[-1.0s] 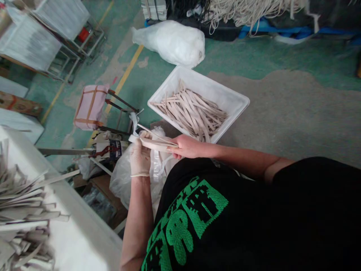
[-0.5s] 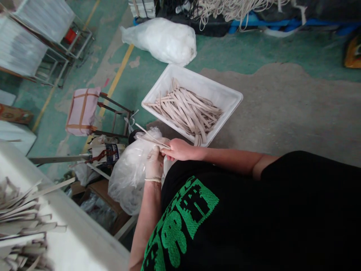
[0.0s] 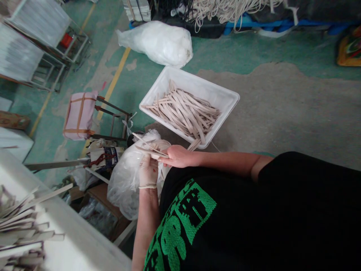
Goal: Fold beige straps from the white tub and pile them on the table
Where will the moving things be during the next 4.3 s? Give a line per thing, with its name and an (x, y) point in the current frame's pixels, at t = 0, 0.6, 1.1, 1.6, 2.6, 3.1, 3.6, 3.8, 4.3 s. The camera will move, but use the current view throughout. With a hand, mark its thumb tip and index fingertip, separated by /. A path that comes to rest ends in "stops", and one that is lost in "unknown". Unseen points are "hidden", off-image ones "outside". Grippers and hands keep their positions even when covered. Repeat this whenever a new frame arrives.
bunch of beige straps: (155, 152) (161, 158) (162, 185) (146, 162) (175, 125) (148, 109) (147, 106) (149, 106) (174, 52)
beige strap: hidden hidden hidden hidden (156, 176) (169, 153) (158, 141) (161, 139) (176, 97)
right hand: (159, 161)/(166, 166) (169, 165)/(171, 170) (163, 162)/(156, 167) (159, 150)/(154, 151) (172, 149)/(171, 151) (145, 135)/(146, 136) (151, 128)/(157, 127) (155, 125)/(162, 125) (173, 69)/(167, 68)

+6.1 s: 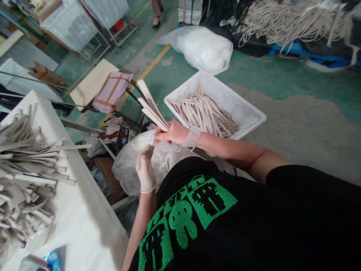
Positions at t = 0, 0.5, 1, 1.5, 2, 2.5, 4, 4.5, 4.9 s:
bunch of beige straps: (156, 117) (141, 119) (142, 101) (147, 74) (146, 73) (171, 124) (168, 141) stops
clear plastic film strip: (172, 143) (169, 146) (166, 139) (170, 131) (169, 130) hidden hidden hidden hidden
left hand: (148, 155)/(153, 147) (176, 151)/(174, 147) (185, 158)/(183, 153) (186, 160)/(186, 157) (189, 167)/(191, 168) (147, 142)/(151, 150) (153, 141)/(157, 142) (156, 142)/(160, 141) (159, 145)/(158, 144)
right hand: (153, 139)/(155, 140) (150, 129)/(153, 131) (149, 111)/(149, 114) (153, 89)/(154, 94) (151, 88)/(152, 92) (172, 129)/(174, 145) (168, 153)/(175, 160) stops

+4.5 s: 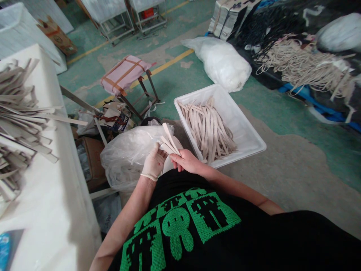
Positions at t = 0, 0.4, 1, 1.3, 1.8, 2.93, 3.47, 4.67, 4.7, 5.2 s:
bunch of beige straps: (171, 145) (171, 144) (170, 146) (171, 142) (174, 145) (165, 151) (165, 145) (193, 155) (195, 155) (204, 150)
beige strap: hidden hidden hidden hidden (161, 140) (155, 139) (158, 136) (179, 152) (179, 152) (164, 168)
left hand: (160, 141)/(164, 142) (163, 145)/(161, 144) (162, 145)/(161, 145) (163, 145)/(162, 145) (165, 140)/(163, 140) (159, 138)/(157, 138) (165, 144)/(163, 142) (167, 136)/(175, 137) (163, 134)/(171, 134) (136, 122)/(146, 123)
right hand: (168, 156)/(173, 163) (168, 156)/(174, 164) (169, 157)/(172, 164) (170, 156)/(172, 163) (176, 156)/(179, 163) (168, 159)/(171, 164) (168, 157)/(171, 163) (190, 173)/(187, 179) (194, 175)/(191, 181) (197, 165)/(193, 174)

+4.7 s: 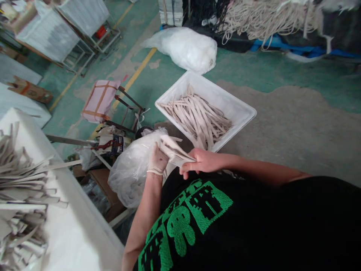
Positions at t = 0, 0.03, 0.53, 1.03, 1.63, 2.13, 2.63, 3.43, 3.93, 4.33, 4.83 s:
bunch of beige straps: (179, 152) (181, 152) (189, 143) (161, 134) (173, 108) (217, 33) (191, 83) (145, 148) (154, 133) (153, 132) (144, 137)
beige strap: (169, 154) (170, 154) (159, 174) (168, 156) (172, 156) (193, 104) hidden hidden hidden hidden hidden
clear plastic film strip: hidden hidden hidden hidden hidden (153, 163) (157, 164) (125, 151) (135, 147) (152, 147) (155, 151)
left hand: (155, 142)/(164, 140) (152, 142)/(159, 140) (119, 144)/(130, 140) (166, 151)/(177, 152) (180, 161)/(187, 169) (140, 159)/(147, 156) (161, 167)/(158, 163) (101, 141)/(114, 142) (123, 146)/(144, 144) (156, 151)/(158, 147) (160, 151)/(158, 148)
right hand: (180, 171)/(183, 177) (185, 171)/(187, 176) (186, 160)/(189, 169) (162, 144)/(169, 145) (164, 129)/(169, 130) (190, 73)/(194, 75) (185, 102)/(185, 108) (148, 171)/(147, 169) (150, 155)/(151, 157) (153, 148)/(154, 149) (153, 146)/(156, 146)

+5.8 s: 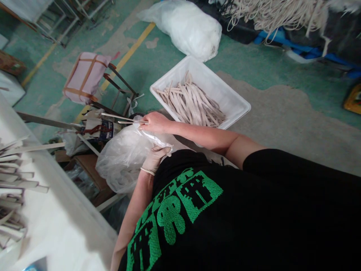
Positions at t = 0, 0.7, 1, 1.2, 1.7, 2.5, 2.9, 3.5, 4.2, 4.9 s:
bunch of beige straps: (127, 120) (124, 115) (124, 115) (139, 108) (161, 148) (156, 147) (163, 147) (158, 129) (162, 138) (169, 139)
clear plastic film strip: (157, 140) (154, 137) (153, 137) (133, 136) hidden hidden hidden hidden hidden hidden
left hand: (170, 148)/(168, 148) (174, 149)/(173, 148) (172, 148)/(172, 148) (154, 141)/(154, 144) (139, 135)/(145, 139) (148, 139)/(151, 142) (145, 139)/(148, 142) (159, 132)/(162, 134) (150, 129)/(153, 129) (163, 138)/(164, 137)
right hand: (140, 128)/(140, 127) (139, 123)/(139, 124) (137, 122)/(141, 124) (141, 120)/(148, 128) (162, 159)/(174, 168) (159, 153)/(161, 157) (171, 150)/(174, 156) (168, 142)/(168, 149) (166, 145)/(170, 153) (166, 144)/(172, 152)

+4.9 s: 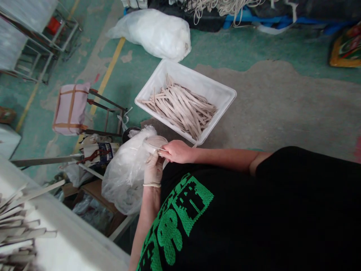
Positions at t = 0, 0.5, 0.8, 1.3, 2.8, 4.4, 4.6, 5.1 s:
bunch of beige straps: (161, 151) (153, 156) (152, 156) (153, 159) (154, 162) (157, 155) (157, 159) (162, 157)
left hand: (154, 151)/(156, 150) (145, 152)/(147, 149) (146, 154)/(147, 151) (146, 156)/(147, 152) (134, 147)/(139, 148) (137, 141)/(140, 142) (138, 142)/(141, 143) (148, 145)/(151, 143)
right hand: (159, 156)/(168, 162) (155, 160)/(162, 164) (153, 161)/(161, 164) (155, 163)/(163, 167) (155, 165)/(164, 167) unknown

